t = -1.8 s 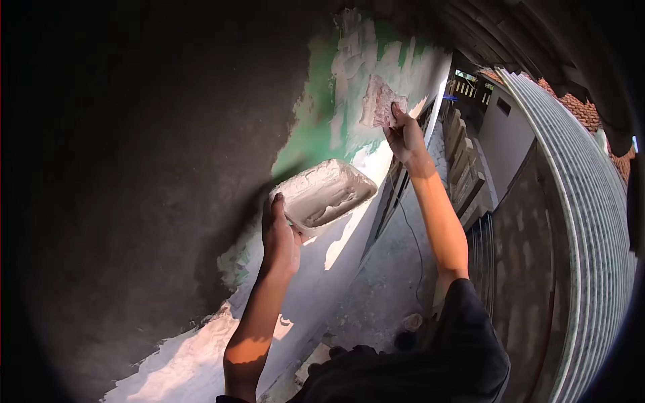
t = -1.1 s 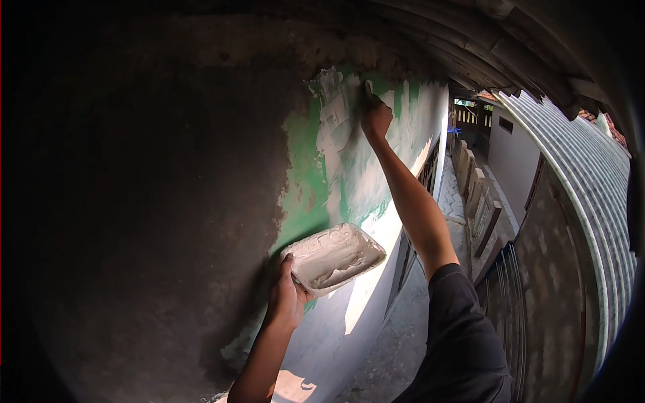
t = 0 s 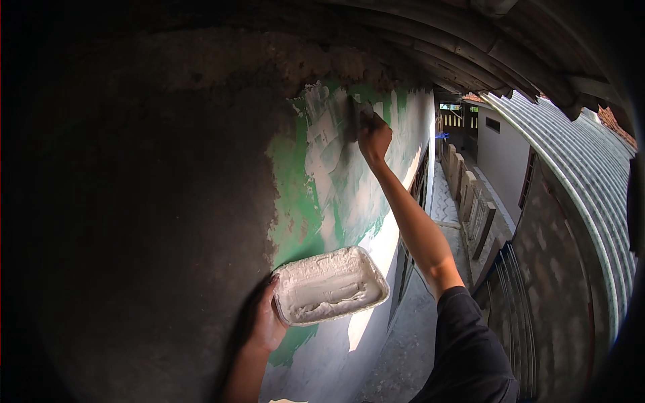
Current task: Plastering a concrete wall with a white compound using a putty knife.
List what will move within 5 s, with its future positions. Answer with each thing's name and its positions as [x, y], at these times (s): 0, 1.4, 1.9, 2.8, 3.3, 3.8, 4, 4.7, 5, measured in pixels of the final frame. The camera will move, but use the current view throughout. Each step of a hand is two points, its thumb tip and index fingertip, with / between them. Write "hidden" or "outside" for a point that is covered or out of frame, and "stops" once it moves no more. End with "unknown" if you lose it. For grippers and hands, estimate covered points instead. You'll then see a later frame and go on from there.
plastic tub of white plaster: [330, 286] [336, 258] [349, 225] [336, 236] [337, 232] [334, 232] [338, 232] [337, 231] [343, 235]
plaster-coated red putty knife: [364, 115] [371, 111] [362, 124] [382, 119] [378, 114] [362, 112] [367, 104] [362, 114] [376, 112]
left hand: [275, 279]/[294, 271] [289, 252]/[304, 248] [298, 218]/[315, 215] [279, 226]/[300, 221] [277, 223]/[300, 220] [275, 220]/[298, 217] [280, 223]/[303, 219] [280, 222]/[301, 219] [287, 223]/[308, 221]
right hand: [363, 115]/[366, 118] [371, 109]/[374, 114] [362, 131]/[361, 125] [386, 115]/[386, 119] [383, 110]/[382, 117] [375, 106]/[376, 109] [370, 94]/[370, 96] [365, 114]/[369, 115] [385, 104]/[387, 108]

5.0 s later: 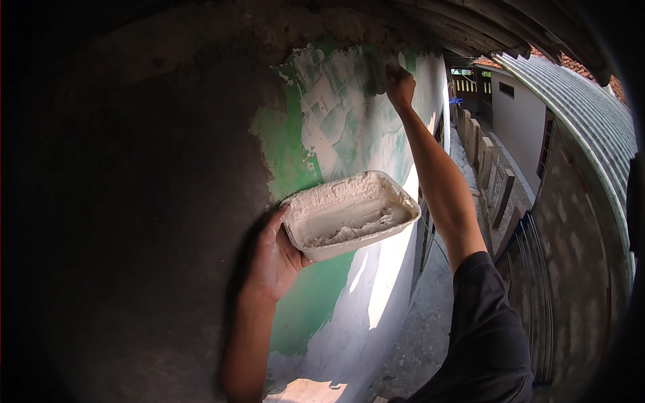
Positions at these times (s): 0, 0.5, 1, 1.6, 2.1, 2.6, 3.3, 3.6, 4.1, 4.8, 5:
plastic tub of white plaster: [350, 215] [341, 221] [300, 288] [272, 358] [309, 363] [313, 380] [314, 390] [313, 385] [326, 372] [310, 363] [311, 364]
plaster-coated red putty knife: [380, 75] [355, 122] [327, 122] [312, 151] [292, 318] [316, 402] outside outside [303, 342] [252, 133] [292, 136]
left hand: [283, 205]/[309, 200] [274, 211]/[300, 205] [216, 296]/[243, 275] [197, 372]/[212, 355] [248, 375]/[260, 356] [271, 387]/[275, 372] [269, 398]/[278, 385] [266, 393]/[277, 380] [266, 376]/[278, 364] [256, 377]/[263, 366] [257, 376]/[267, 364]
right hand: [389, 65]/[392, 69] [367, 122]/[365, 122] [333, 142]/[331, 124] [321, 177]/[315, 154] [308, 318]/[311, 306] [334, 398]/[319, 391] outside [335, 402]/[314, 401] [316, 336]/[311, 329] [267, 162]/[261, 147] [306, 139]/[304, 141]

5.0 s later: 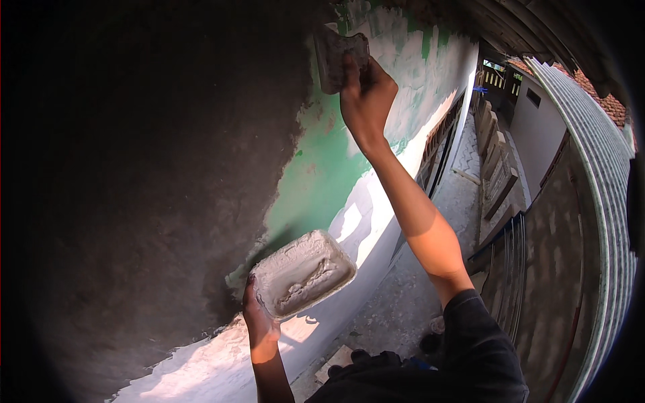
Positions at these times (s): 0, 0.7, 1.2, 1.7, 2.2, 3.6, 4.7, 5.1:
plastic tub of white plaster: [302, 275] [307, 270] [289, 231] [282, 230] [274, 229] [270, 240] [263, 248] [261, 248]
plaster-coated red putty knife: [340, 58] [368, 16] [369, 12] [370, 29] [354, 67] [353, 58] [391, 75] [323, 99]
left hand: [250, 277]/[260, 270] [252, 274]/[259, 266] [232, 250]/[247, 232] unknown
right hand: [351, 63]/[348, 65] [372, 23]/[370, 23] [375, 13]/[374, 21] [373, 35]/[369, 43] [362, 81]/[361, 79] [354, 70]/[353, 62] [395, 83]/[392, 82] [329, 125]/[328, 101]

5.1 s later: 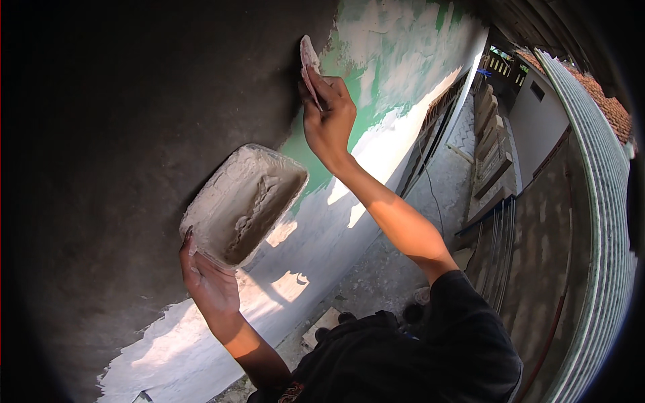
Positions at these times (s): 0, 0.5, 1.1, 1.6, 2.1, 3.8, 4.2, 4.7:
plastic tub of white plaster: [244, 206] [298, 228] [296, 242] [309, 242] [313, 238] [329, 218] [335, 200] [323, 198]
plaster-coated red putty knife: [310, 68] [307, 204] [304, 243] [312, 230] [320, 240] [345, 216] [367, 143] [417, 58]
left hand: [184, 240]/[196, 215] [237, 233]/[241, 219] [251, 246]/[252, 235] [258, 240]/[259, 229] [265, 235]/[269, 224] [283, 211]/[287, 198] [279, 195]/[284, 184] [261, 204]/[263, 192]
right hand: [315, 92]/[315, 70] [322, 208]/[321, 189] [313, 244]/[304, 239] [320, 234]/[311, 227] [337, 239]/[326, 232] [349, 221]/[342, 210] [382, 137]/[378, 137] [421, 59]/[419, 60]

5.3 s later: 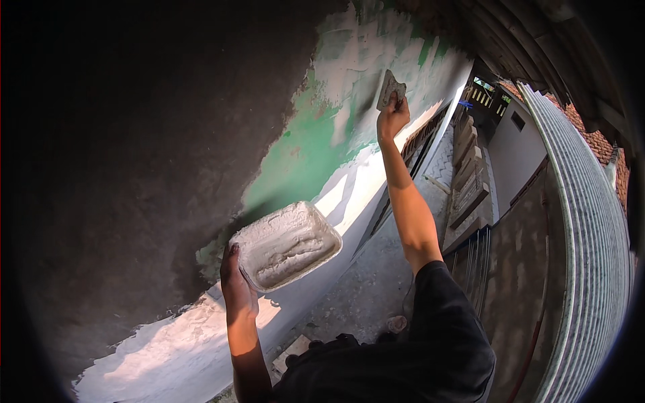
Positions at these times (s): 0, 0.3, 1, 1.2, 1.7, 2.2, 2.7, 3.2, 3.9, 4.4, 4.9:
plastic tub of white plaster: [285, 247] [270, 250] [261, 255] [276, 252] [263, 258] [265, 261] [258, 244] [255, 250] [258, 256] [258, 261] [247, 262]
plaster-coated red putty knife: [390, 92] [368, 104] [368, 100] [344, 119] [304, 147] [338, 136] [349, 110] [351, 110] [360, 96] [309, 129] [343, 96]
left hand: [231, 249]/[233, 238] [222, 256]/[225, 247] [214, 264]/[217, 252] [224, 257]/[225, 247] [212, 269]/[216, 256] [212, 270]/[216, 258] [206, 260]/[212, 243] [200, 268]/[208, 249] [203, 270]/[214, 252] [200, 273]/[212, 254] [193, 281]/[202, 262]
right hand: [391, 94]/[390, 96] [372, 109]/[370, 108] [374, 103]/[371, 104] [354, 122]/[352, 123] [309, 168]/[309, 151] [339, 141]/[334, 144] [346, 121]/[347, 115] [355, 117]/[350, 119] [358, 105]/[356, 102] [320, 136]/[316, 144] [345, 105]/[341, 108]

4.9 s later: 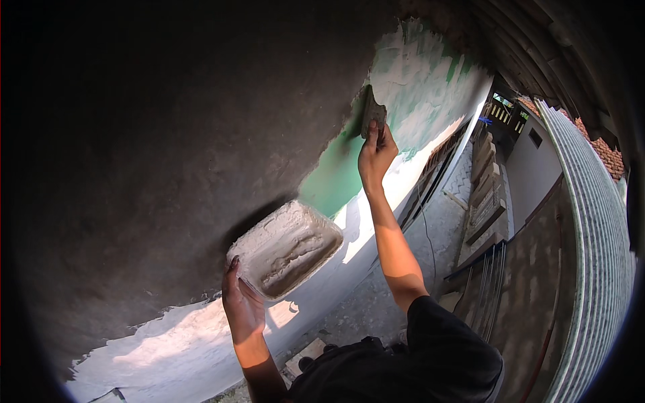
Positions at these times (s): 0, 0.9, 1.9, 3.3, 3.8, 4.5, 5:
plastic tub of white plaster: [285, 250] [287, 258] [285, 260] [312, 269] [309, 269] [292, 271] [296, 274]
plaster-coated red putty knife: [373, 114] [370, 101] [372, 145] [318, 282] [327, 269] [365, 147] [392, 136]
left hand: [235, 264]/[244, 248] [233, 275]/[240, 258] [237, 270]/[245, 255] [272, 266]/[274, 257] [269, 264]/[272, 256] [248, 272]/[252, 265] [251, 277]/[253, 269]
right hand: [375, 121]/[371, 124] [364, 121]/[369, 100] [372, 156]/[369, 154] [335, 277]/[326, 273] [335, 272]/[328, 266] [362, 160]/[364, 154] [391, 147]/[390, 146]

